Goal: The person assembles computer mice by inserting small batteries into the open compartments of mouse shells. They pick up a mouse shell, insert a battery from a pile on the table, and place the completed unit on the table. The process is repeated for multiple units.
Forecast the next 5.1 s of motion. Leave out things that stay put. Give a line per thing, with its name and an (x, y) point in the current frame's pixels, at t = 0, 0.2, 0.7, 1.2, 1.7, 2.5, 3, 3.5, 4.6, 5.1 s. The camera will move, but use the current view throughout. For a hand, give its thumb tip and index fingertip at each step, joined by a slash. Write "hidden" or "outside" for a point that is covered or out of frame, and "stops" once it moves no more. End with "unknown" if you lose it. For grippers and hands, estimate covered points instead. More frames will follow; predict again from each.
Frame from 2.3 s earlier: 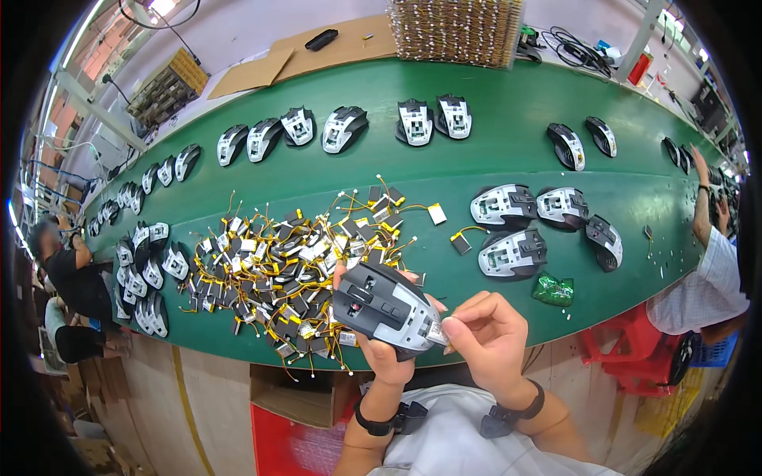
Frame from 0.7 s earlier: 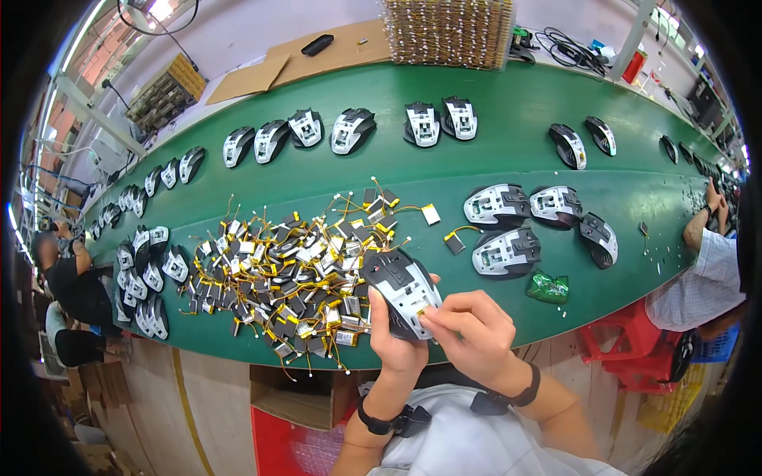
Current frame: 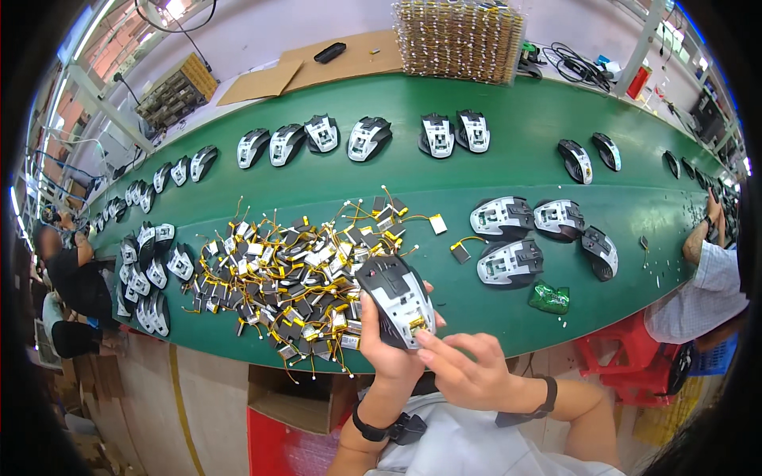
black and silver mouse shell: (396, 302) (410, 302) (439, 306) (468, 282) (540, 158) (547, 167) stops
black and silver mouse shell: (473, 131) (473, 131) (473, 131) (473, 131) (473, 131) (368, 322) (372, 340) (383, 357) (364, 332) (368, 334)
small battery with yellow wire: (418, 326) (429, 326) (457, 337) hidden hidden (558, 180) stops
small battery with yellow wire: (461, 252) (461, 252) (461, 252) (461, 252) (461, 252) (461, 252) (449, 262) (470, 294) hidden hidden
left hand: (357, 299)/(404, 277) (366, 299)/(412, 279) (386, 300)/(431, 279) (445, 279)/(460, 256) (444, 292)/(436, 260) (362, 304)/(379, 256) (347, 305)/(390, 280) (393, 357)/(419, 296) (348, 320)/(383, 281) (340, 299)/(394, 275)
right hand: (442, 363)/(422, 351) (450, 359)/(430, 349) (450, 347)/(439, 285) (480, 327)/(465, 245) (527, 149)/(533, 124) (404, 353)/(381, 285) (471, 248)/(471, 239) (455, 314)/(452, 301) (438, 331)/(430, 323) (428, 358)/(432, 354)

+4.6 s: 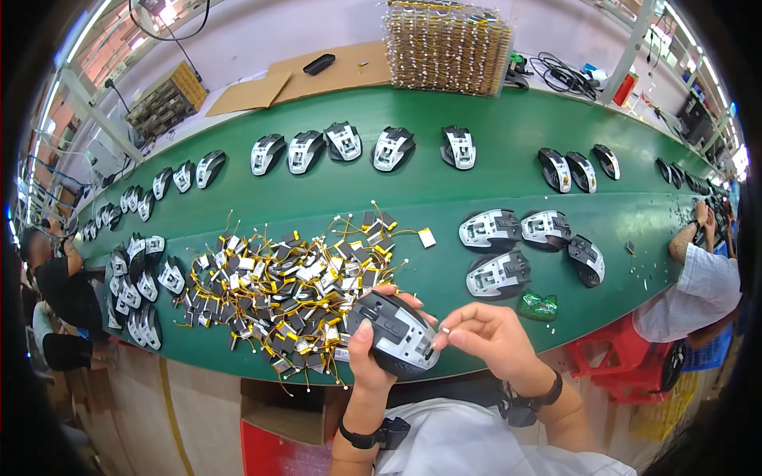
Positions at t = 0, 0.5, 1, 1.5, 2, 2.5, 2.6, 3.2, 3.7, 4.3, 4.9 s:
black and silver mouse shell: (394, 333) (397, 336) (407, 335) (404, 327) (408, 324) (377, 321) (370, 324) (386, 328) (403, 319) (397, 316) (412, 323)
small battery with yellow wire: hidden hidden hidden hidden hidden (450, 313) (439, 325) (423, 345) (430, 345) (428, 329) (437, 350)
left hand: (364, 327)/(394, 288) (354, 308)/(405, 282) (364, 305)/(411, 288) (358, 300)/(404, 288) (379, 292)/(415, 276) (341, 302)/(380, 266) (335, 306)/(374, 266) (338, 366)/(352, 276) (349, 316)/(399, 273) (343, 307)/(391, 274) (359, 305)/(415, 276)
right hand: (451, 334)/(442, 327) (444, 360)/(449, 355) (458, 370)/(456, 360) (455, 369)/(444, 354) (465, 352)/(458, 339) (450, 313)/(446, 289) (444, 321)/(438, 299) (424, 352)/(428, 338) (431, 349)/(441, 339) (430, 347)/(426, 326) (447, 367)/(434, 357)

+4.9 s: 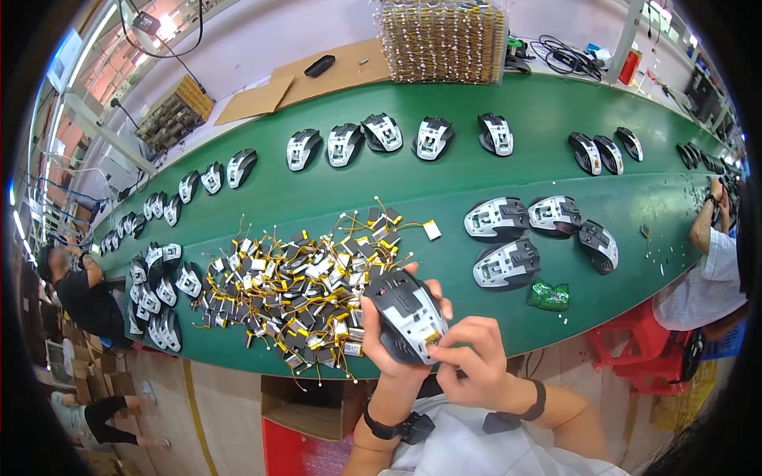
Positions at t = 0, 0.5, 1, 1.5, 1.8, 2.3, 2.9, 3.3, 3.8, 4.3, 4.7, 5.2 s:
black and silver mouse shell: (406, 315) (423, 319) (551, 137) (563, 162) stops
black and silver mouse shell: (495, 134) (495, 134) (495, 134) (500, 131) (364, 306) (351, 336) (363, 316) (366, 319) (381, 320) (394, 317) stops
small battery with yellow wire: (432, 343) (448, 345) (514, 266) (555, 203) (570, 175) stops
small battery with yellow wire: (431, 230) (431, 230) (431, 230) (431, 230) (431, 230) (413, 235) hidden hidden hidden hidden hidden hidden
left hand: (358, 298)/(414, 268) (373, 300)/(433, 275) (433, 304)/(424, 260) (385, 324)/(382, 289) (354, 309)/(361, 281) (325, 331)/(364, 296) (347, 327)/(382, 277) (347, 330)/(377, 277) (368, 323)/(393, 287) (366, 296)/(410, 289) (360, 299)/(406, 287) (370, 299)/(410, 288)
right hand: (447, 358)/(432, 349) (448, 353)/(454, 323) (542, 147)/(558, 137) (484, 131)/(502, 113) (381, 337)/(366, 281) (409, 235)/(415, 232) (434, 343)/(433, 338) (450, 340)/(436, 334) (454, 352)/(449, 347) (451, 356)/(447, 344) (448, 340)/(444, 334) (457, 352)/(455, 341)

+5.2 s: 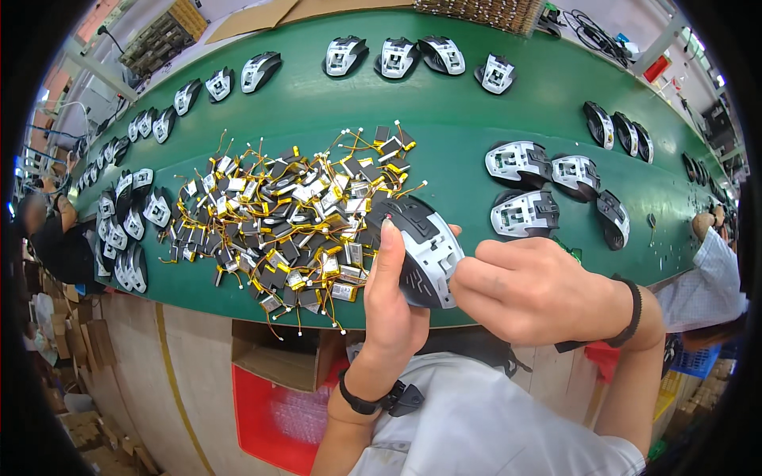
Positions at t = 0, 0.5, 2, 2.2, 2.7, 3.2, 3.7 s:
black and silver mouse shell: (419, 251) (419, 249) (416, 271) (417, 271) (423, 276) (410, 249) (411, 242)
small battery with yellow wire: hidden hidden hidden hidden hidden (504, 256) (456, 284)
left hand: (381, 227)/(432, 219) (375, 227)/(427, 218) (399, 329)/(404, 203) (401, 330)/(405, 203) (411, 343)/(412, 209) (381, 282)/(398, 193) (384, 268)/(401, 192)
right hand: (486, 306)/(487, 291) (482, 304)/(480, 287) (456, 311)/(452, 315) (456, 313)/(452, 316) (459, 313)/(454, 320) (503, 271)/(510, 234) (457, 287)/(466, 267)

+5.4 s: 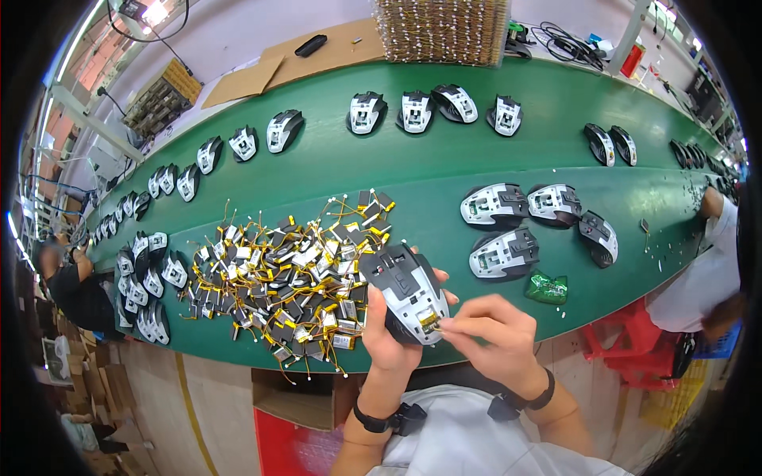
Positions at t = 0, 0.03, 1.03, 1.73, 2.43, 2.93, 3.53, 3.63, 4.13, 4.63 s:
black and silver mouse shell: (405, 294) (405, 294) (401, 289) (435, 286) (545, 120) (568, 138) stops
black and silver mouse shell: (505, 115) (505, 115) (505, 115) (505, 115) (505, 115) (469, 152) (372, 320) (366, 318) (365, 315) (380, 316)
small battery with yellow wire: (430, 324) (431, 324) (424, 315) (461, 314) (540, 214) (579, 149) stops
left hand: (363, 289)/(409, 252) (363, 288)/(409, 253) (351, 283)/(404, 246) (395, 281)/(437, 239) (425, 309)/(423, 275) (398, 310)/(385, 267) (327, 318)/(363, 282) (321, 317)/(357, 281) (316, 313)/(358, 271) (329, 309)/(376, 270)
right hand: (447, 334)/(448, 320) (449, 330)/(450, 317) (469, 331)/(465, 303) (483, 312)/(483, 242) (532, 111)/(541, 104) (481, 176)/(468, 129) (379, 193)/(386, 182) (389, 192)/(393, 183) (418, 336)/(414, 328) (448, 344)/(433, 330)

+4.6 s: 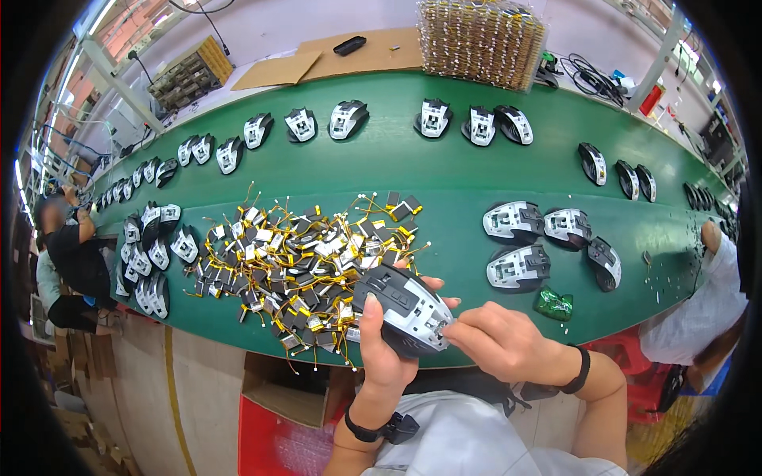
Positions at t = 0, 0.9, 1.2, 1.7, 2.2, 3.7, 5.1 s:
black and silver mouse shell: (405, 311) (412, 308) (425, 313) (417, 302) (407, 306) (414, 303) (443, 299)
small battery with yellow wire: hidden hidden hidden (506, 314) (453, 332) (439, 317) (461, 332)
left hand: (359, 296)/(407, 264) (369, 282)/(419, 270) (380, 286)/(430, 275) (393, 292)/(422, 259) (380, 299)/(408, 259) (373, 287)/(416, 260) (415, 290)/(459, 258)
right hand: (467, 344)/(457, 328) (472, 345)/(457, 323) (473, 352)/(463, 332) (491, 317)/(507, 278) (466, 328)/(461, 314) (443, 327)/(450, 316) (458, 340)/(443, 292)

